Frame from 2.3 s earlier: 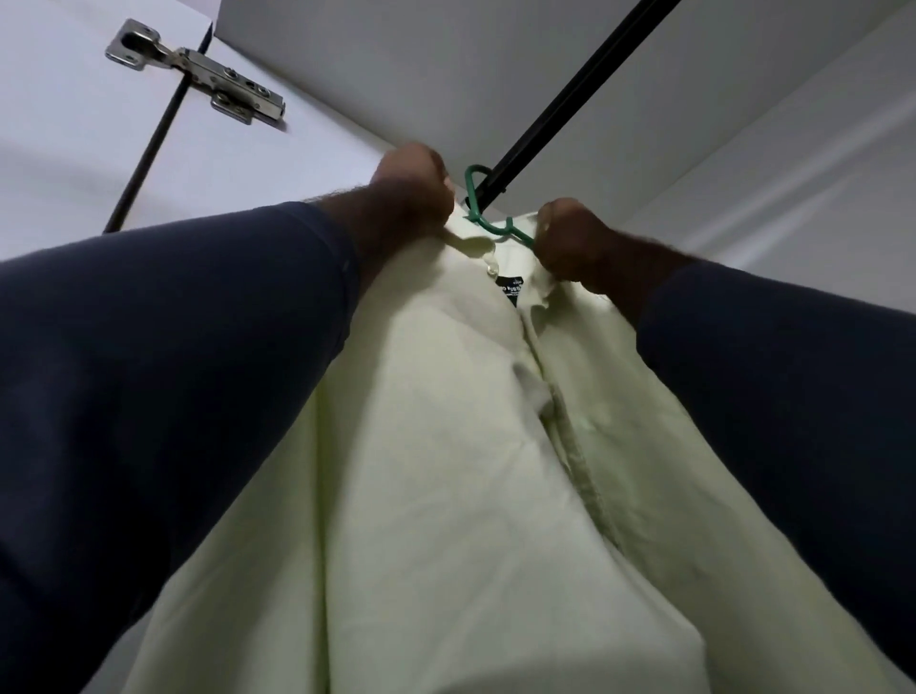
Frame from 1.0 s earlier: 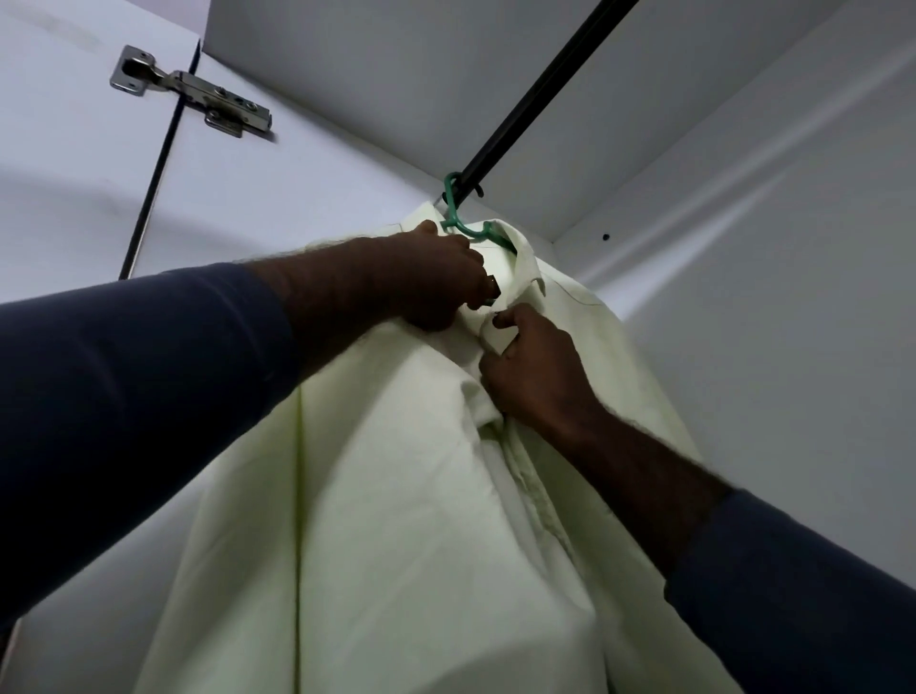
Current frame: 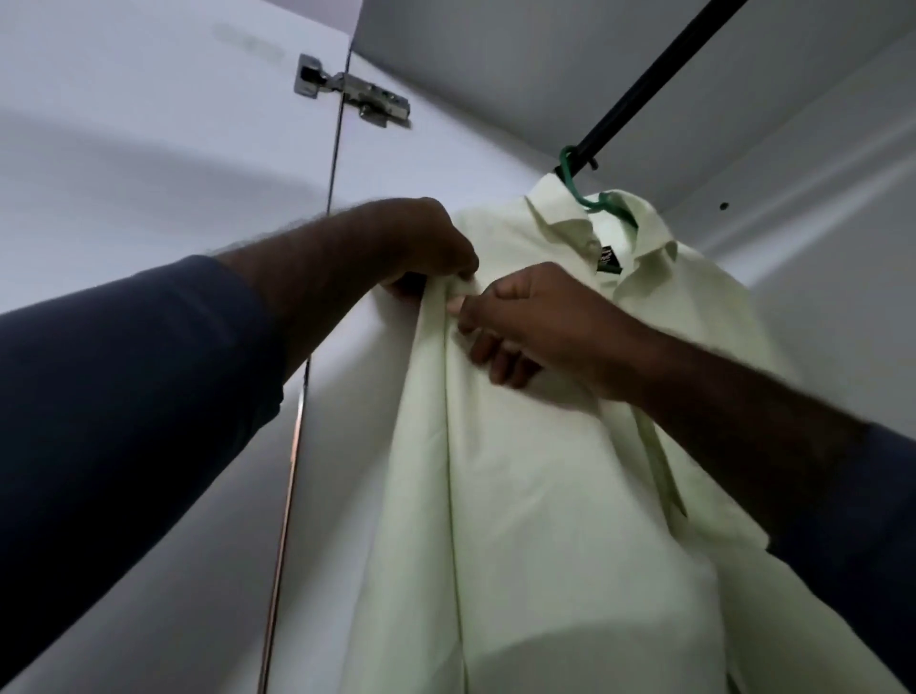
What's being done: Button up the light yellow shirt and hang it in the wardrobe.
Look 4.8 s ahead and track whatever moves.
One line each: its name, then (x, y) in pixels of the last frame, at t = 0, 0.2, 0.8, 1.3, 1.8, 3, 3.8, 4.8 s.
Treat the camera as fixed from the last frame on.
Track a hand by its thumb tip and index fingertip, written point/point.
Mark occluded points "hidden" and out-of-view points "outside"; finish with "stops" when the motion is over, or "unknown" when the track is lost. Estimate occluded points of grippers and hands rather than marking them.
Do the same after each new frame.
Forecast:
light yellow shirt: (587, 494) (598, 544) (632, 642) (713, 668) (775, 536) (578, 579) (504, 493) (655, 565)
left hand: (464, 272)/(443, 270) (434, 294)/(430, 297) (452, 298)/(433, 319) (559, 367)/(573, 381) (582, 475)/(543, 370) (330, 380)/(334, 362) (239, 375)/(224, 359) outside
right hand: (449, 302)/(469, 340) (408, 382)/(447, 402) (462, 345)/(502, 375) (491, 266)/(492, 283) (607, 178)/(609, 205) (529, 234)/(555, 284) (469, 133)/(475, 149) (574, 592)/(562, 564)

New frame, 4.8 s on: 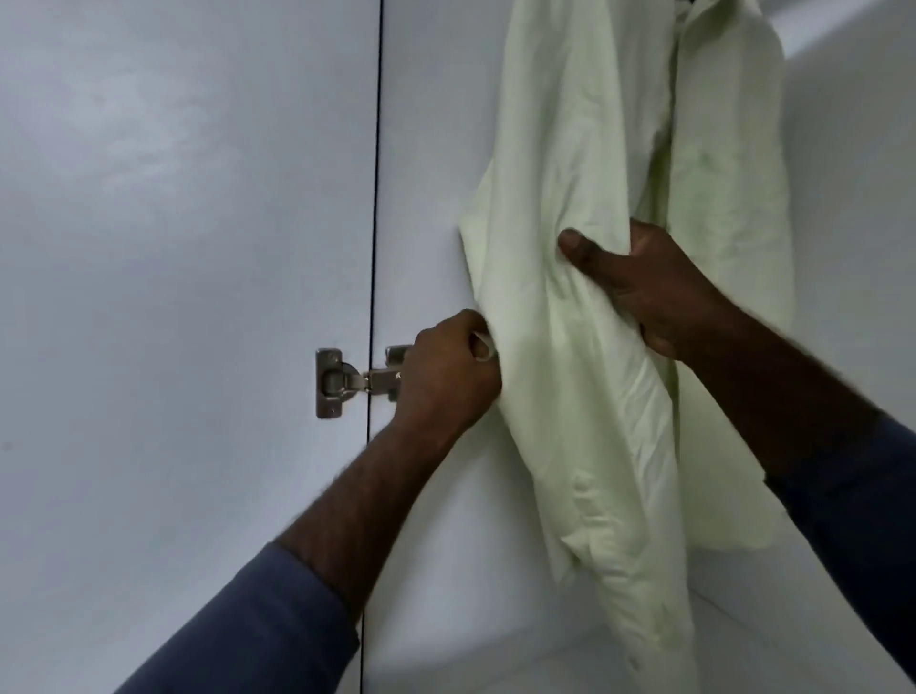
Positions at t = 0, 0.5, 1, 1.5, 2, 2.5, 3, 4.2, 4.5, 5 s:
light yellow shirt: (615, 229) (666, 260) (648, 280) (599, 281) (592, 268) (603, 258) (583, 240) (559, 200) (572, 191) (621, 211)
left hand: (490, 349)/(494, 346) (635, 507)/(532, 431) (449, 474)/(448, 512) (371, 483)/(365, 531) (511, 468)/(507, 428) (566, 330)/(572, 262) (555, 233)/(531, 190) outside outside (744, 58)/outside
right hand: (561, 239)/(557, 231) (688, 296)/(675, 283) (701, 336)/(698, 346) (592, 463)/(595, 472) (592, 475)/(596, 487) (588, 358)/(583, 315) (550, 345)/(558, 297) outside outside/(510, 2) (799, 80)/(790, 73)

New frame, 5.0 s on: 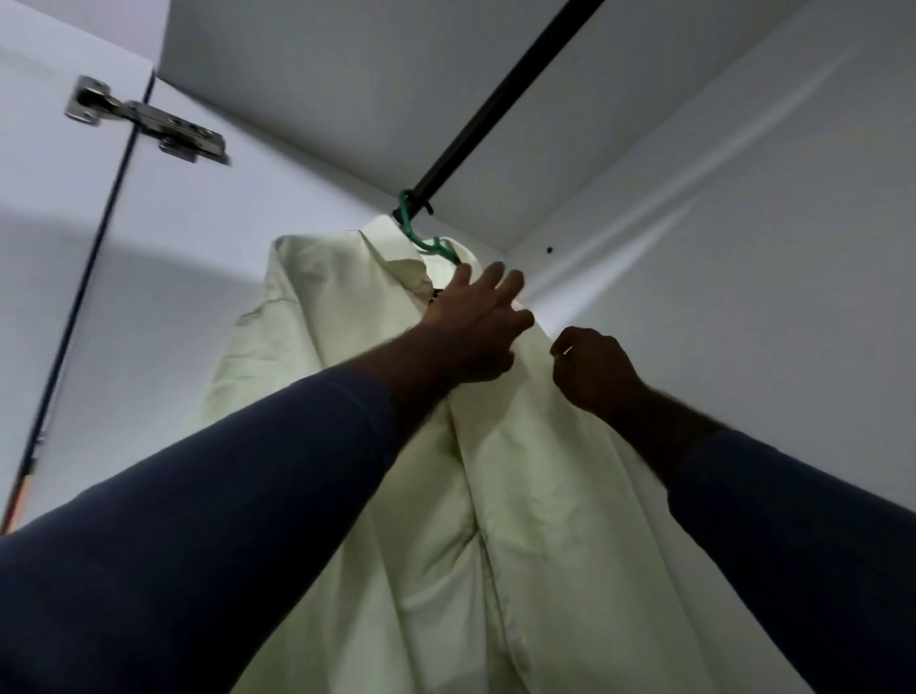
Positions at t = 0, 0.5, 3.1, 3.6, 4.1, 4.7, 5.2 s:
light yellow shirt: (451, 501) (432, 499) (421, 661) (421, 628) (420, 590) (432, 558) (395, 530)
left hand: (510, 354)/(523, 311) (453, 366)/(455, 347) outside unknown
right hand: (563, 361)/(555, 355) (565, 421)/(586, 414) unknown

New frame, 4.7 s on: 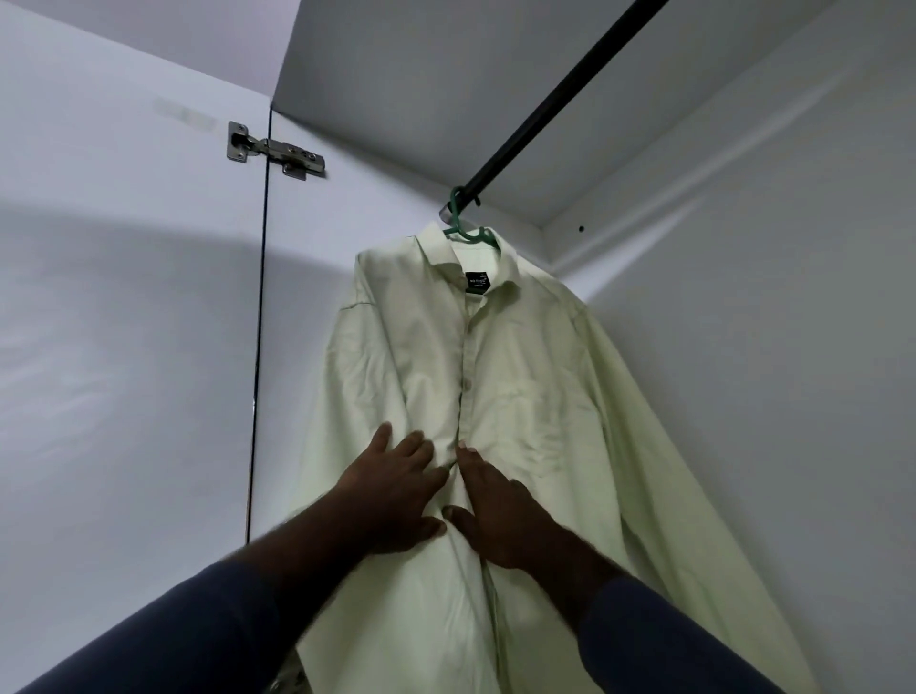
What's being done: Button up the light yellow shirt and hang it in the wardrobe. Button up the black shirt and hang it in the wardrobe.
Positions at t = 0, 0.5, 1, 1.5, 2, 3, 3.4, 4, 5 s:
light yellow shirt: (479, 465) (455, 447) (458, 394) (458, 393) (460, 394) (472, 523) (472, 523) hidden hidden
green plastic hanger: (465, 235) (465, 235) (464, 232) (452, 226) (441, 233) hidden hidden hidden hidden
left hand: (442, 518)/(447, 455) (421, 319)/(407, 290) (438, 192)/(410, 215) (428, 208)/(431, 213) (414, 248)/(394, 252) (468, 687)/(479, 620) outside unknown
right hand: (445, 504)/(461, 442) (455, 316)/(466, 302) (479, 240)/(477, 224) (459, 229)/(464, 220) (450, 241)/(455, 235) (500, 677)/(502, 667) outside unknown

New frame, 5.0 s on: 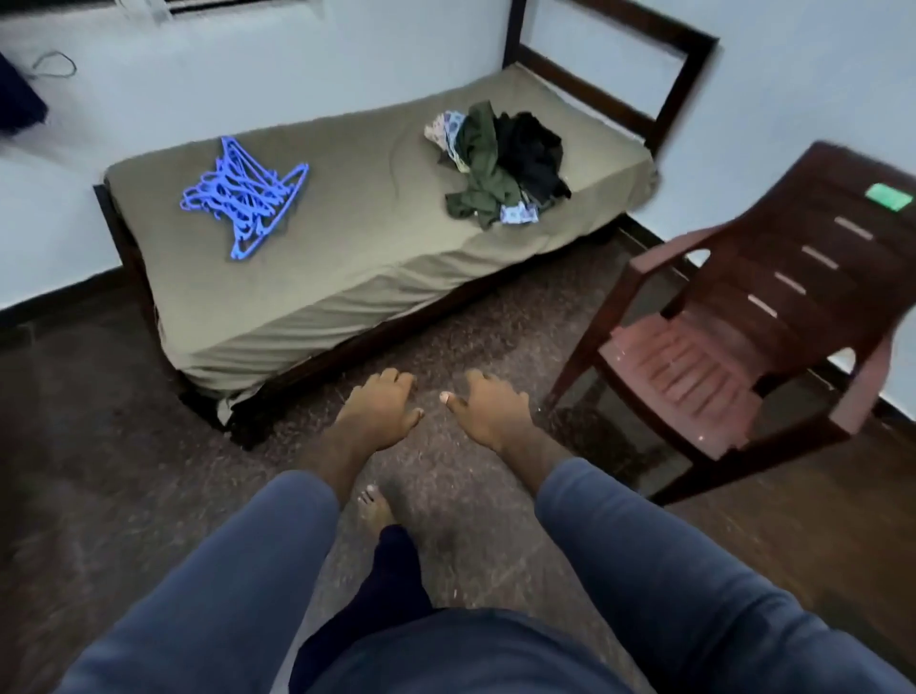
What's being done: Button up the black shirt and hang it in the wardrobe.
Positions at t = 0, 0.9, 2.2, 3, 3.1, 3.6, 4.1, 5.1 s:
black shirt: (530, 153) (530, 153) (530, 153) (521, 113) (513, 85) (477, 85) (414, 129) outside
left hand: (422, 409)/(410, 379) (439, 180)/(431, 165) (472, 117)/(465, 114) (478, 83)/(469, 90) (476, 52)/(471, 67) (452, 56)/(465, 54) (375, 77)/(381, 71) outside
right hand: (445, 393)/(468, 389) (444, 177)/(466, 175) (481, 127)/(488, 136) (507, 94)/(501, 92) (495, 68)/(489, 53) (479, 63)/(476, 60) (404, 47)/(410, 37) outside

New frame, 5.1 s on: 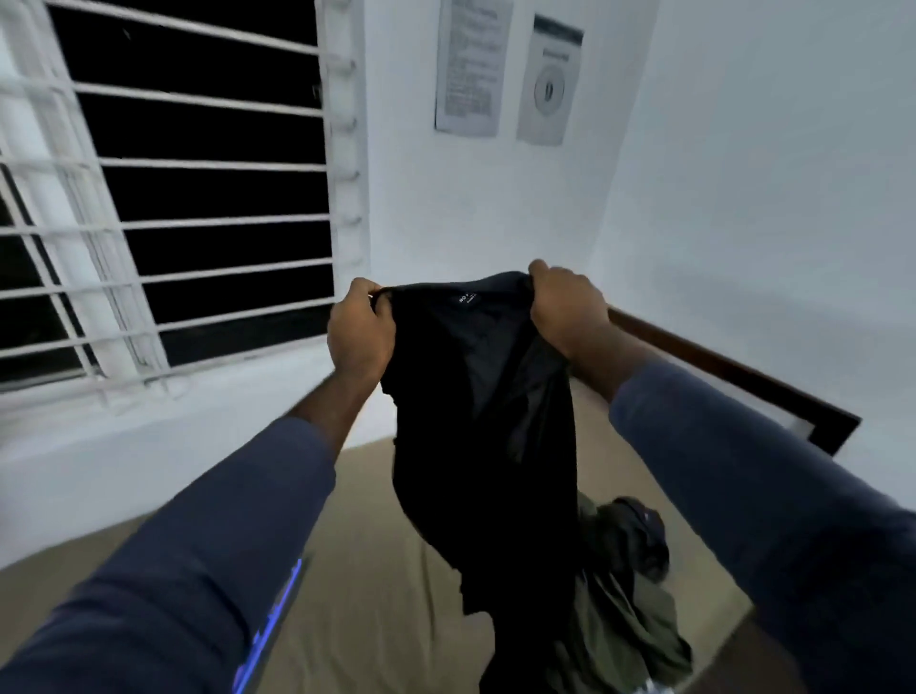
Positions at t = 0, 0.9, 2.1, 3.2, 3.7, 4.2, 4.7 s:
black shirt: (487, 451) (425, 434) outside (396, 652) (410, 647) (425, 670) (414, 681)
left hand: (379, 291)/(377, 294) (344, 272)/(348, 269) (412, 362)/(405, 371) (357, 597)/(333, 589) outside outside outside
right hand: (547, 294)/(540, 284) (567, 242)/(561, 207) (761, 370)/(780, 386) (419, 596)/(439, 573) outside outside outside

